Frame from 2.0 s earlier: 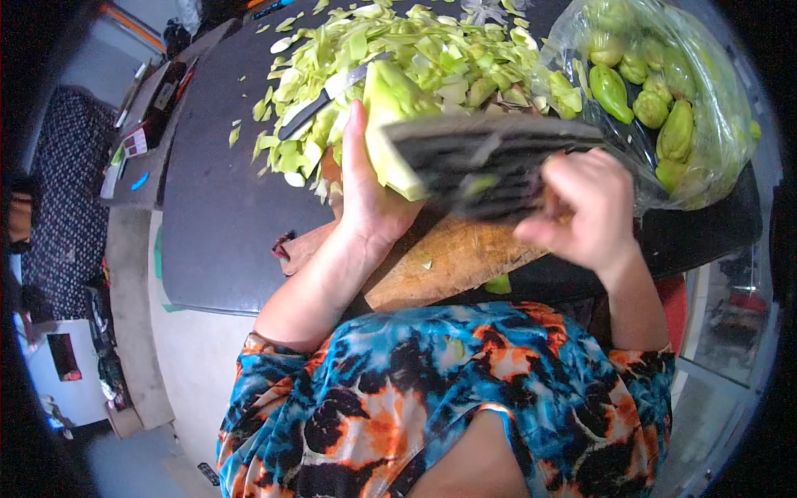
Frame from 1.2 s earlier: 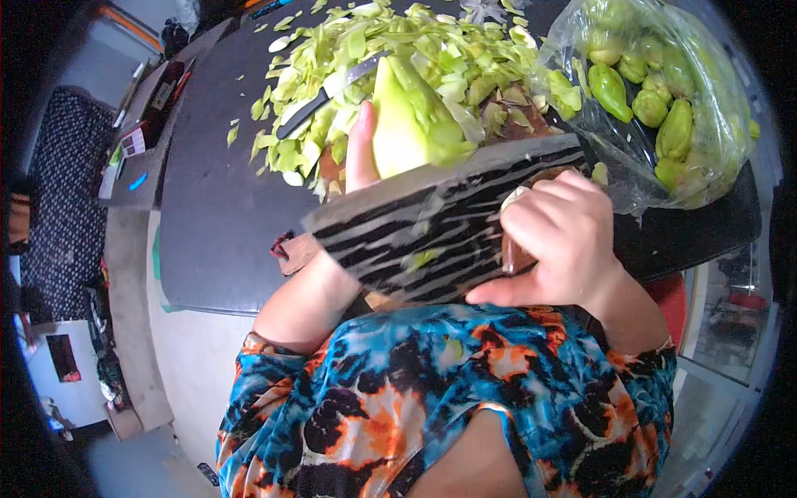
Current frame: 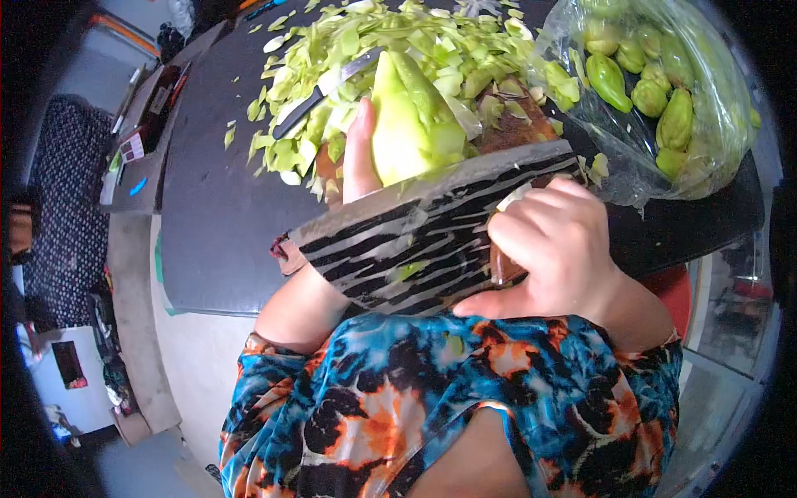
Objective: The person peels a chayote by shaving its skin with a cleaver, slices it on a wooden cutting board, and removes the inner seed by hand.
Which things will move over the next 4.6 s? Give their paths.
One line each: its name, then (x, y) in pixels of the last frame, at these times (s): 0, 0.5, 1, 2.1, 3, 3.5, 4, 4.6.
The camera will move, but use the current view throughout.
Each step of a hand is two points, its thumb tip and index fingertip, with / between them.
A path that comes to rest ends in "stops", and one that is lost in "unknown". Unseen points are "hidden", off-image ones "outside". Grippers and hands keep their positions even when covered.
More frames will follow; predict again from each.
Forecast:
large pale green chayote: (413, 122) (403, 99) (400, 134) (411, 133) (412, 134) (417, 98) (421, 100) (426, 144)
black striped cleaver: (423, 230) (453, 170) (490, 149) (517, 102) (524, 76) (427, 189) (430, 202) (503, 100)
left hand: (353, 98)/(419, 89) (355, 105)/(421, 102) (356, 101)/(424, 100) (342, 106)/(402, 94) (343, 105)/(407, 95) (340, 104)/(432, 90) (351, 102)/(436, 91) (368, 104)/(423, 99)
right hand: (457, 309)/(517, 247) (493, 251)/(546, 218) (542, 243)/(574, 196) (526, 150)/(571, 158) (533, 126)/(581, 137) (467, 260)/(529, 206) (478, 287)/(544, 221) (510, 151)/(561, 143)

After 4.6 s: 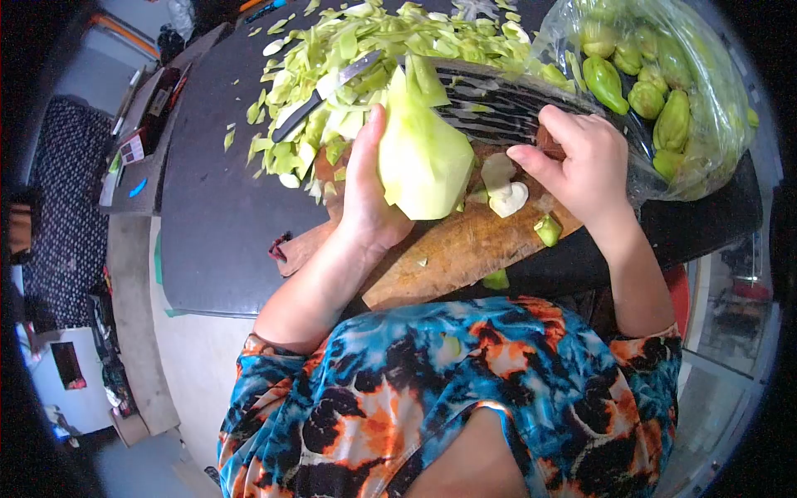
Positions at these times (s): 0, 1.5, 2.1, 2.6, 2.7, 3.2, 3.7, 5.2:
large pale green chayote: (422, 147) (431, 97) (421, 125) (402, 106) (402, 105) (404, 108) (408, 128) (408, 101)
black striped cleaver: (498, 103) (465, 170) (510, 102) (480, 178) (467, 197) (420, 206) (533, 70) (433, 201)
left hand: (365, 108)/(419, 103) (407, 144)/(443, 131) (380, 116)/(436, 113) (350, 110)/(419, 102) (345, 107)/(427, 101) (351, 105)/(426, 96) (337, 118)/(425, 99) (329, 109)/(425, 95)
right hand: (505, 154)/(556, 145) (500, 234)/(553, 206) (549, 182)/(590, 170) (506, 244)/(558, 220) (491, 264)/(543, 218) (446, 276)/(502, 223) (541, 113)/(576, 134) (465, 277)/(527, 222)

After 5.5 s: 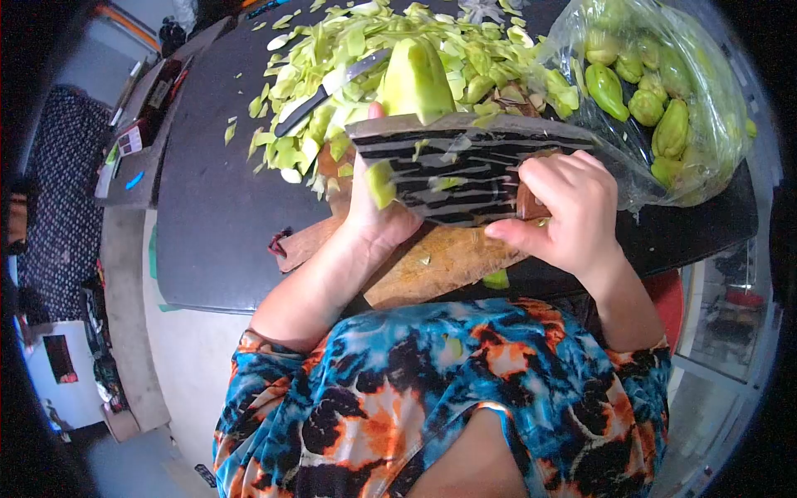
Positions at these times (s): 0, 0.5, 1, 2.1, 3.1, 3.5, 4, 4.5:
large pale green chayote: (416, 85) (407, 122) (461, 134) (448, 128) (450, 127) (454, 79) (467, 140) (445, 85)
black striped cleaver: (455, 167) (534, 84) (460, 28) (533, 76) (553, 95) (508, 161) (541, 81) (486, 170)
left hand: (362, 111)/(440, 115) (350, 109)/(428, 105) (483, 171)/(452, 110) (444, 170)/(476, 136) (447, 183)/(476, 138) (466, 180)/(480, 136) (478, 207)/(496, 147) (434, 152)/(464, 141)
right hand: (482, 234)/(540, 200) (551, 155)/(585, 158) (453, 119)/(501, 78) (556, 131)/(588, 143) (557, 143)/(595, 158) (534, 235)/(584, 207) (559, 135)/(595, 148) (514, 235)/(567, 205)

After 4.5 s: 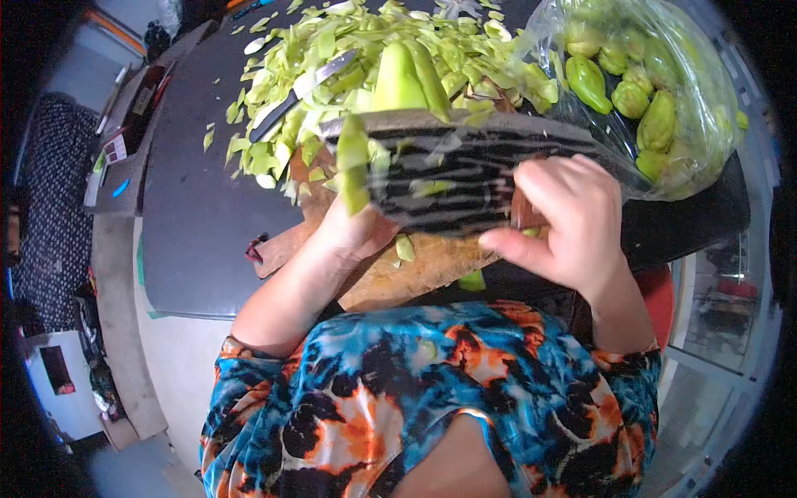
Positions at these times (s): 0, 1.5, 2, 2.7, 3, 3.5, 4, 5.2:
large pale green chayote: (408, 85) (431, 147) (427, 93) (422, 133) (402, 108) (386, 119) (375, 129) (377, 119)
black striped cleaver: (446, 172) (572, 61) (440, 188) (567, 53) (523, 62) (407, 219) (410, 221) (410, 214)
left hand: (395, 155)/(431, 141) (413, 205)/(450, 145) (406, 189)/(435, 158) (394, 184)/(463, 140) (361, 126)/(416, 111) (330, 102)/(413, 108) (321, 106)/(404, 109) (326, 103)/(400, 100)
right hand: (476, 240)/(536, 206) (578, 91)/(604, 114) (483, 269)/(542, 207) (588, 95)/(601, 119) (553, 139)/(580, 139) (440, 288)/(482, 231) (439, 284)/(483, 237) (442, 277)/(489, 223)

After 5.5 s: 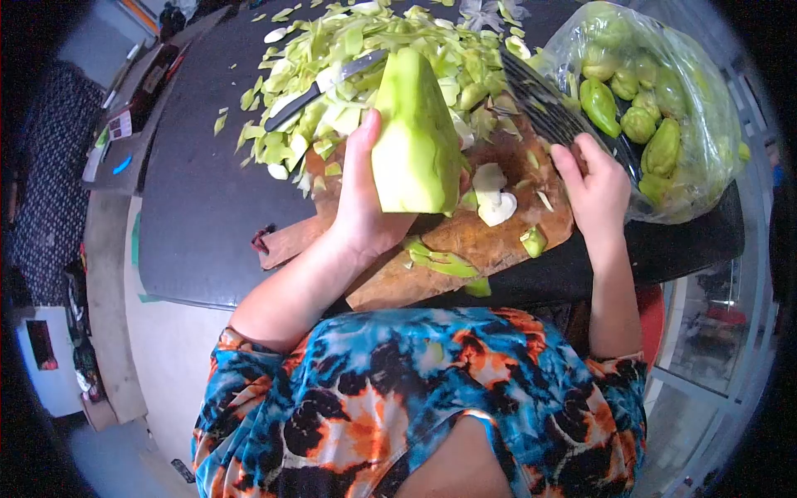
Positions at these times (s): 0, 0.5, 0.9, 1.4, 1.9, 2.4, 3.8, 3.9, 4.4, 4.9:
large pale green chayote: (415, 134) (411, 102) (416, 129) (405, 129) (413, 115) (420, 139) (402, 136) (402, 135) (402, 138) (398, 124)
black striped cleaver: (542, 102) (449, 199) (525, 140) (496, 151) (436, 230) (529, 86) (449, 232) (449, 233) (551, 123) (450, 217)
left hand: (361, 107)/(433, 108) (359, 105)/(438, 116) (358, 107)/(431, 113) (354, 106)/(422, 110) (365, 104)/(439, 110) (368, 122)/(442, 123) (351, 103)/(440, 123) (352, 102)/(440, 123) (346, 108)/(418, 101) (351, 105)/(422, 111)
right hand: (548, 148)/(575, 164) (469, 264)/(527, 233) (525, 207)/(569, 207) (495, 212)/(544, 208) (465, 291)/(521, 254) (539, 139)/(569, 160) (469, 296)/(516, 250) (469, 294)/(516, 253) (544, 174)/(582, 187) (461, 286)/(516, 244)

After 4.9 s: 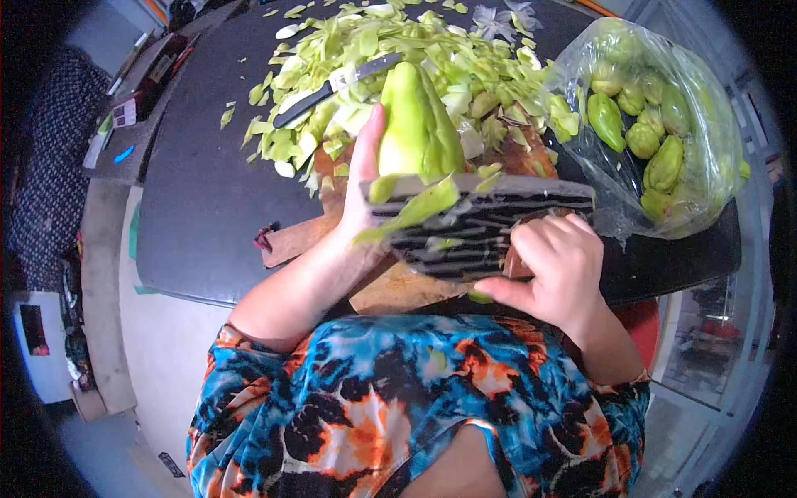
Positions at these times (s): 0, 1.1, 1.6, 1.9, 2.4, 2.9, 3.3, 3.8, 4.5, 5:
large pale green chayote: (416, 128) (416, 131) (418, 131) (422, 117) (427, 149) (432, 117) (442, 165) (439, 112) (439, 107) (441, 122)
black striped cleaver: (463, 224) (455, 236) (457, 234) (473, 212) (579, 114) (457, 216) (567, 106) (446, 204) (448, 202) (438, 223)
left hand: (371, 106)/(440, 117) (366, 104)/(436, 115) (365, 110)/(441, 120) (375, 109)/(443, 116) (370, 116)/(446, 115) (372, 113)/(451, 118) (378, 123)/(464, 126) (381, 122)/(460, 128) (370, 121)/(463, 132) (382, 115)/(463, 122)
right hand: (472, 293)/(527, 253) (476, 296)/(527, 258) (477, 295)/(526, 263) (485, 272)/(538, 247) (581, 169)/(600, 186) (482, 283)/(538, 249) (574, 158)/(596, 177) (469, 274)/(526, 235) (480, 279)/(539, 233) (462, 295)/(519, 249)

